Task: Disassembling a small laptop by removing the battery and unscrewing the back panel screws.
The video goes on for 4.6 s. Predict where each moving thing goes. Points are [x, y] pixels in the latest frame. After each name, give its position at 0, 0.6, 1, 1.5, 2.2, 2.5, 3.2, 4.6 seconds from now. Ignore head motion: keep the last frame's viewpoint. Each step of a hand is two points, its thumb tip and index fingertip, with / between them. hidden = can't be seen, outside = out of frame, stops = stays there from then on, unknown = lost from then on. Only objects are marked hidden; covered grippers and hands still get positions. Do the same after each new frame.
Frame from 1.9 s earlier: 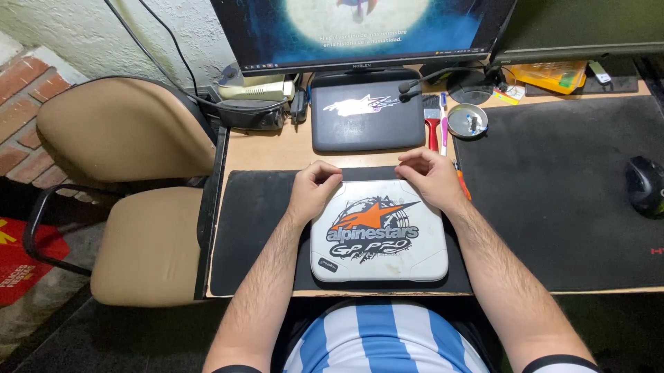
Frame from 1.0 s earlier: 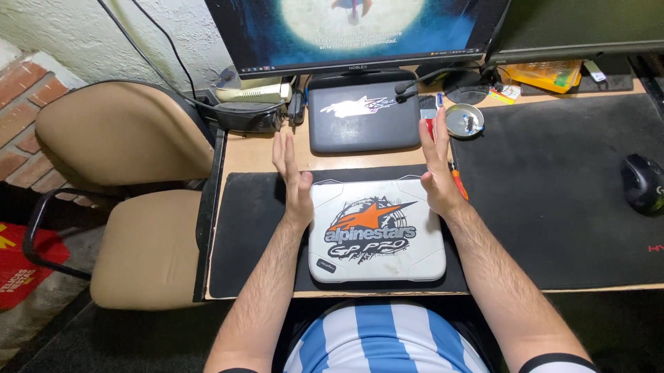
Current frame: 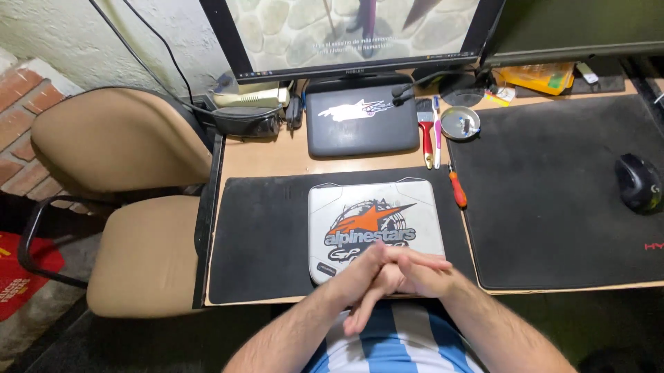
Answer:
left hand: [389, 240]/[440, 271] [370, 266]/[390, 288] [377, 293]/[379, 328] [413, 319]/[400, 347] [403, 306]/[390, 339] [387, 273]/[400, 276] [384, 315]/[381, 216] [354, 296]/[339, 239]
right hand: [407, 260]/[360, 321] [368, 291]/[379, 327] [420, 253]/[355, 262] [396, 277]/[374, 295] [390, 293]/[361, 303] [399, 277]/[357, 271] [417, 286]/[391, 196] [420, 272]/[434, 229]

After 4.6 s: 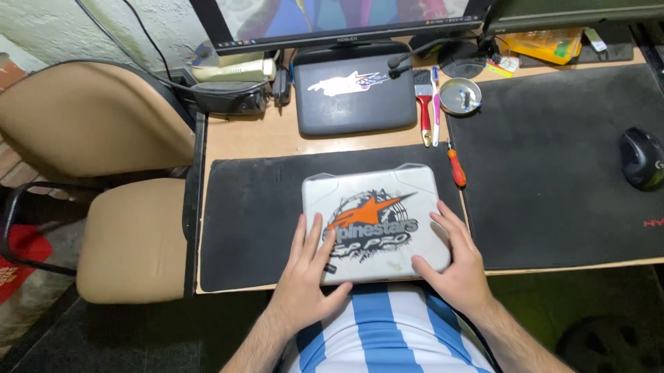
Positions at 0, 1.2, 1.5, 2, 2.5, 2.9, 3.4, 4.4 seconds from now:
small white laptop with star sticker: [375, 224] [378, 231] [382, 229] [371, 192] [371, 192] [372, 191] [368, 192] [368, 197]
left hand: [350, 283]/[333, 227] [318, 298]/[323, 227] [297, 274]/[317, 212] [295, 138]/[303, 162] [322, 184]/[314, 153] [321, 182]/[314, 152] [315, 186]/[309, 152] [315, 191]/[311, 155]
right hand: [416, 259]/[432, 214] [441, 286]/[448, 209] [444, 285]/[457, 202] [438, 284]/[447, 204] [441, 227]/[458, 168] [408, 180]/[431, 156] [423, 181]/[425, 153] [418, 187]/[419, 154]

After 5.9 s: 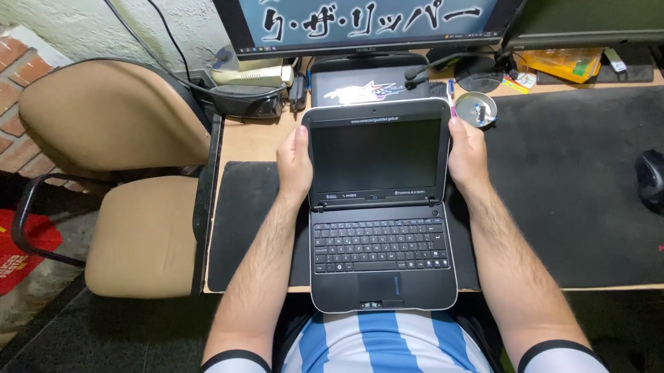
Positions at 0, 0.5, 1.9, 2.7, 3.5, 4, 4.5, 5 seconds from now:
left hand: [302, 128]/[318, 126] [313, 192]/[314, 194] [377, 295]/[357, 235] [375, 287]/[350, 233] [357, 297]/[341, 250] [351, 298]/[332, 245] [326, 210]/[312, 182] [317, 191]/[313, 159]
right hand: [453, 117]/[440, 136] [437, 183]/[434, 168] [393, 297]/[394, 232] [396, 289]/[406, 230] [411, 293]/[413, 253] [424, 275]/[426, 248] [447, 209]/[448, 188] [439, 190]/[441, 160]

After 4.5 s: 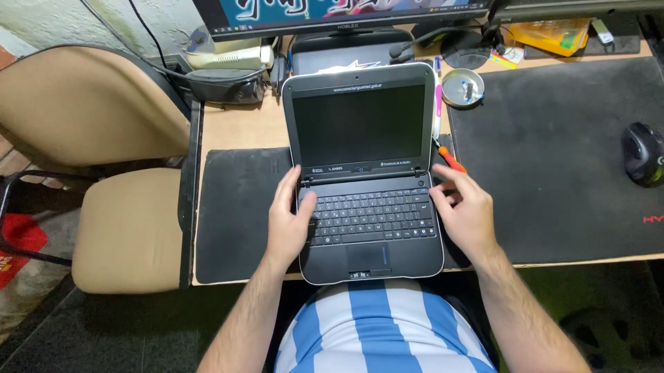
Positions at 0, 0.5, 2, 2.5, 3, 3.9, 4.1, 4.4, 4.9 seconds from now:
small white laptop with star sticker: [365, 182] [366, 183] [371, 227] [370, 225] [406, 231] [310, 215] [320, 226] [350, 223] [372, 224]
long white and black laptop battery: hidden hidden hidden hidden hidden [325, 165] [320, 179] [347, 180] [369, 183]
left hand: [314, 195]/[299, 167] [304, 176]/[299, 144] [310, 285]/[306, 278] [332, 240]/[325, 214] [361, 239]/[354, 200] [229, 213]/[277, 175] [255, 223]/[258, 190] [289, 229]/[276, 192] [315, 230]/[312, 195]
right hand: [436, 189]/[436, 168] [428, 171]/[430, 140] [442, 279]/[439, 259] [462, 216]/[453, 200] [517, 201]/[467, 195] [383, 239]/[373, 208] [390, 226]/[385, 198] [405, 221]/[404, 195] [426, 225]/[424, 205]

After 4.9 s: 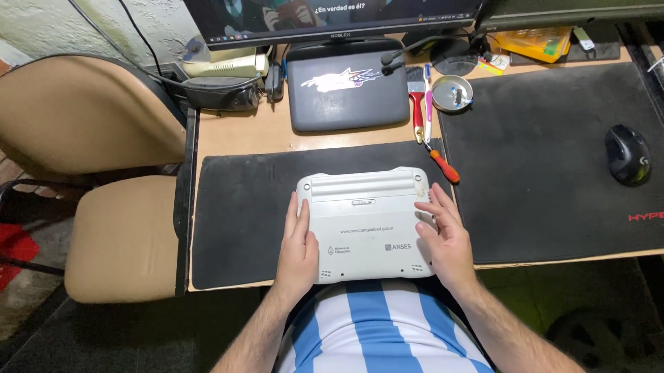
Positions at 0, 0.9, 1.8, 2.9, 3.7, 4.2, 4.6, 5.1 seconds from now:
long white and black laptop battery: [362, 185] [360, 185] [359, 185] [357, 184] [359, 169] [339, 170] [325, 170] [247, 169]
left hand: [309, 233]/[306, 199] [377, 239]/[361, 208] [388, 242]/[367, 203] [335, 197]/[331, 185] [332, 185]/[322, 165] [333, 186]/[332, 156] [334, 187]/[325, 157] [260, 182]/[246, 156]
right hand: [418, 226]/[415, 206] [412, 225]/[419, 199] [406, 205]/[416, 174] [385, 192]/[383, 181] [384, 168]/[383, 154] [362, 166]/[360, 154] [353, 167]/[350, 144] [374, 165]/[373, 147]

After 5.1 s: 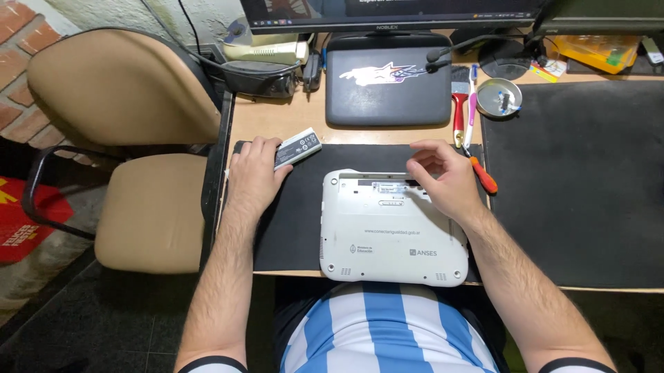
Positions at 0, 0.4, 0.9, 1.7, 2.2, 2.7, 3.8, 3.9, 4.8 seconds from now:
long white and black laptop battery: [279, 155] [285, 184] [284, 184] [275, 124] [275, 111] stops
red-orange handled screwdriver: [481, 173] [481, 173] [481, 173] [481, 173] [481, 173] [481, 173] [487, 161] [470, 158] [432, 166]
left hand: [290, 170]/[279, 143] [297, 177]/[267, 164] [279, 211]/[301, 192] [311, 159]/[292, 133] [311, 146]/[289, 118] [323, 160]/[303, 132] [370, 219]/[357, 179] [369, 212]/[355, 175] [401, 183]/[403, 172]
right hand: [411, 164]/[412, 146] [402, 175]/[405, 154] [405, 173]/[404, 159] [403, 175]/[400, 164] [401, 178]/[399, 168] [423, 171]/[420, 170] [481, 162]/[489, 153] [462, 160]/[479, 143] [421, 163]/[433, 157]

